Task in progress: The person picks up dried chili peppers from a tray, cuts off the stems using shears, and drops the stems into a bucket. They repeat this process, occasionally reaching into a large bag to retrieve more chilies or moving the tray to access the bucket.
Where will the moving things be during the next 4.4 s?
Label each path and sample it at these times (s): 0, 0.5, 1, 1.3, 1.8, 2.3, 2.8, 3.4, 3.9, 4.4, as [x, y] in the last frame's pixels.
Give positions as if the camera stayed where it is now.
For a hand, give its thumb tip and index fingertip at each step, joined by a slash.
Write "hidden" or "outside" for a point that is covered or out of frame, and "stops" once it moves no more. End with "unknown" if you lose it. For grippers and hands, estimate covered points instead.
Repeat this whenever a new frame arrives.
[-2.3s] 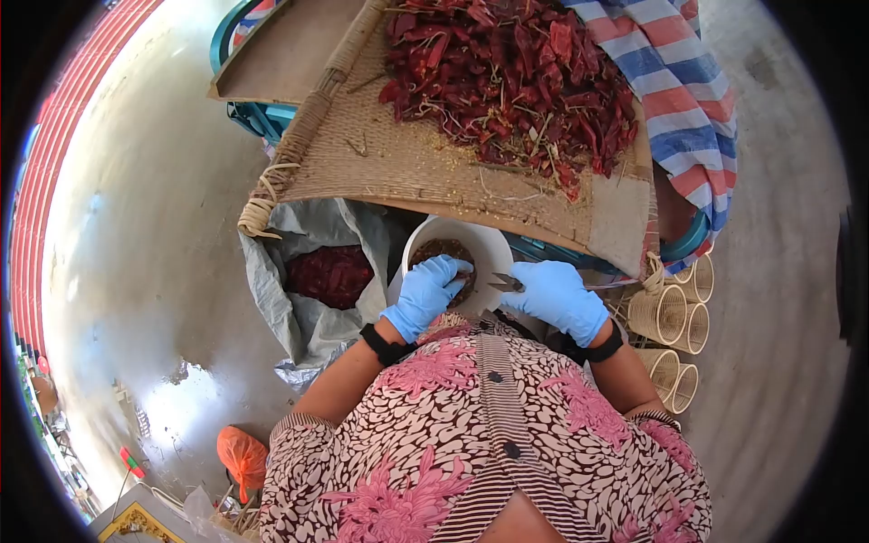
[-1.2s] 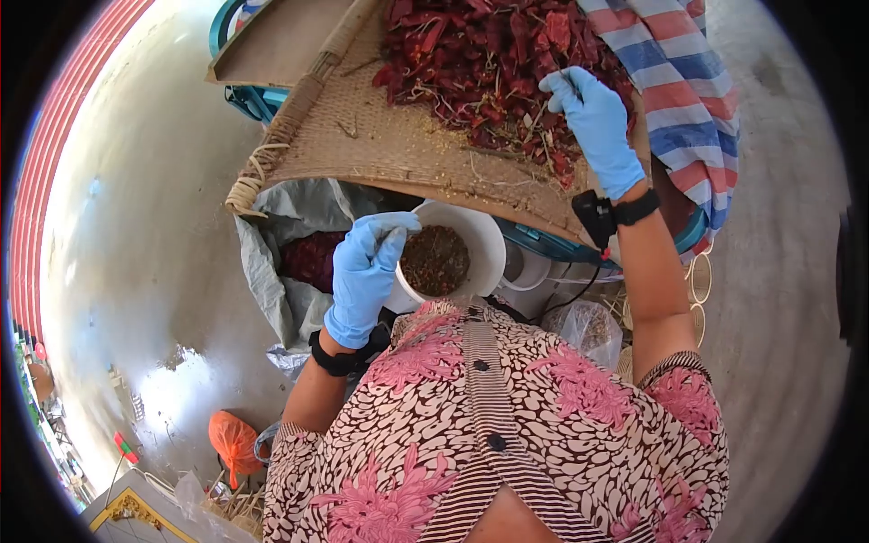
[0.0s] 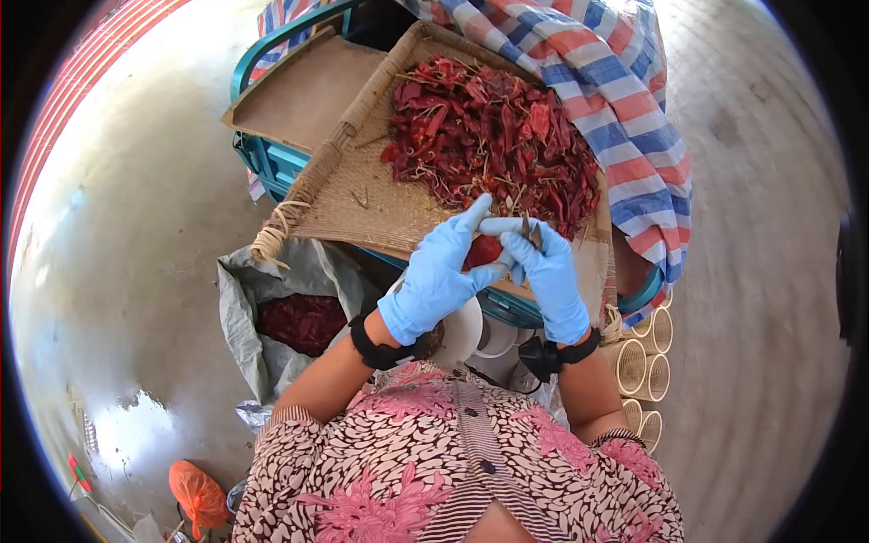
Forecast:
small metal shears: [531, 236] [511, 294] [536, 285] [505, 305] [533, 216] [533, 209] [533, 202] [567, 234] [585, 231] [551, 281]
dried red chili pepper: [482, 251] [477, 296] [496, 329] [413, 312] hidden hidden hidden hidden hidden hidden
dried red chili pepper: hidden hidden hidden hidden hidden hidden hidden [533, 203] [551, 213] [492, 265]
left hand: [494, 266]/[485, 199] [473, 314]/[479, 297] [501, 347]/[503, 337] [421, 322]/[412, 307] [337, 337]/[326, 305] [356, 369]/[351, 352] [368, 359]/[367, 347] [492, 259]/[496, 240] [482, 241]/[485, 231] [500, 273]/[488, 216]
right hand: [506, 234]/[493, 227] [490, 298]/[499, 293] [527, 285]/[539, 319] [483, 315]/[483, 316] [527, 222]/[534, 208] [508, 167]/[522, 164] [527, 206]/[539, 206] [556, 222]/[547, 230] [579, 217]/[573, 206] [521, 276]/[529, 275]

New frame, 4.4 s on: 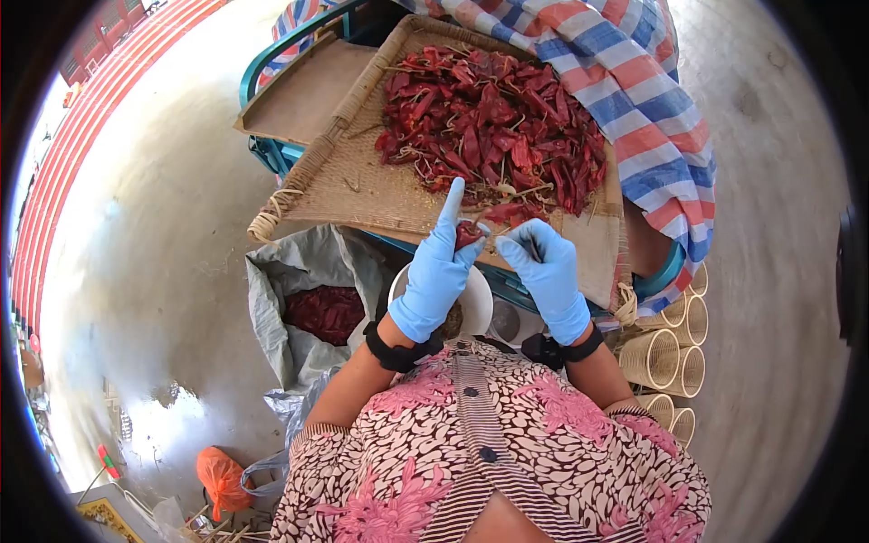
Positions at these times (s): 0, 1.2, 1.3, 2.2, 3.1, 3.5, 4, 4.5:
small metal shears: [532, 248] [470, 257] [472, 260] hidden [538, 244] [508, 294] [476, 275] [468, 266]
dried red chili pepper: [467, 235] [433, 285] [437, 289] [318, 302] hidden hidden hidden hidden
dried red chili pepper: hidden hidden hidden hidden [513, 183] [476, 259] [451, 274] [421, 293]
left hand: [477, 243]/[458, 185] [443, 296]/[459, 295] [433, 298]/[455, 306] [330, 308]/[309, 287] [442, 270]/[444, 221] [474, 272]/[496, 228] [454, 295]/[458, 280] [408, 294]/[436, 298]
right hand: [496, 243]/[509, 244] [458, 259]/[481, 303] [455, 260]/[478, 304] [496, 270]/[502, 261] [528, 191]/[527, 202] [486, 241]/[490, 263] [450, 287]/[461, 284] [444, 269]/[452, 305]

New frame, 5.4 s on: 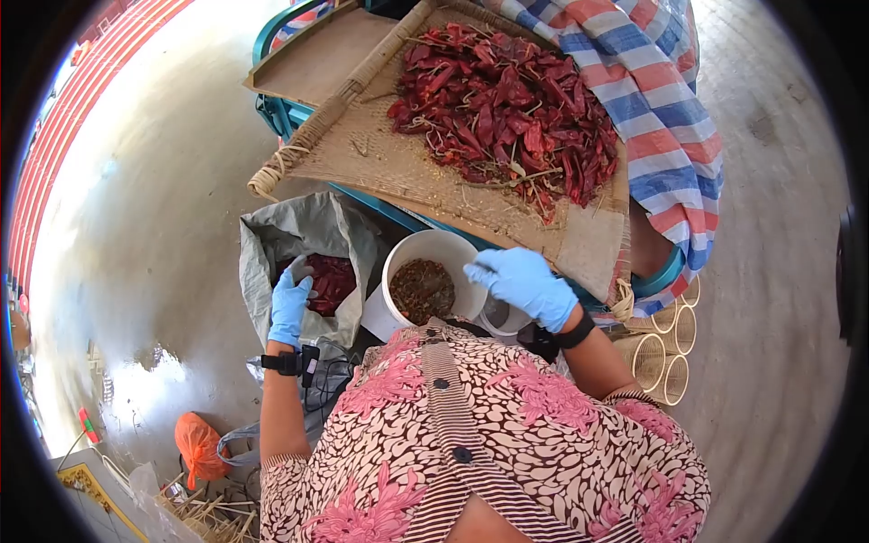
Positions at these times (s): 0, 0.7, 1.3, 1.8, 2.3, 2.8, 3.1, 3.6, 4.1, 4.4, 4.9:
small metal shears: hidden [540, 139] [558, 218] [507, 226] [491, 236] [486, 221] [479, 230] [462, 235] [522, 190] [539, 177] [584, 164]
orange-red dried chili pepper: hidden hidden [521, 159] [447, 214] [443, 230] [437, 251] [432, 260] [403, 275] [320, 282] hidden hidden
long dry chili stalk: hidden hidden hidden [521, 184] [521, 184] [521, 184] [521, 184] [521, 184] [521, 184] [521, 184] [548, 159]
left hand: [308, 278]/[305, 260] [393, 292]/[404, 281] [436, 249]/[439, 192] [463, 242]/[473, 209] [456, 262]/[461, 246] [448, 260]/[444, 238] [449, 278]/[444, 257] [413, 278]/[414, 266] [326, 288]/[323, 261] [370, 294]/[379, 275] [379, 315]/[389, 301]
right hand: [470, 274]/[480, 272] [534, 141]/[545, 142] [544, 157]/[529, 182] [489, 226]/[482, 246] [459, 237]/[459, 254] [457, 209]/[465, 250] [455, 234]/[471, 276] [449, 232]/[470, 278] [491, 246]/[503, 242] [541, 179]/[539, 167] [572, 159]/[558, 157]

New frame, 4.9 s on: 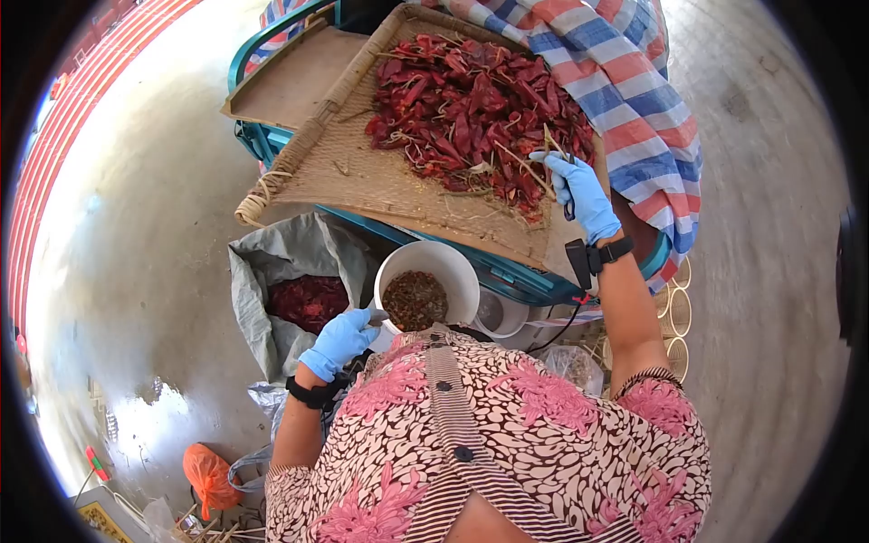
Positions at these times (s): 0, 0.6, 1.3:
small metal shears: [562, 163] [500, 267] [488, 186]
long dry chili stalk: [524, 166] [468, 252] hidden
left hand: [374, 331]/[383, 316] [407, 315]/[420, 302] [393, 317]/[404, 303]
right hand: [550, 159]/[536, 159] [482, 254]/[468, 251] [488, 193]/[489, 183]

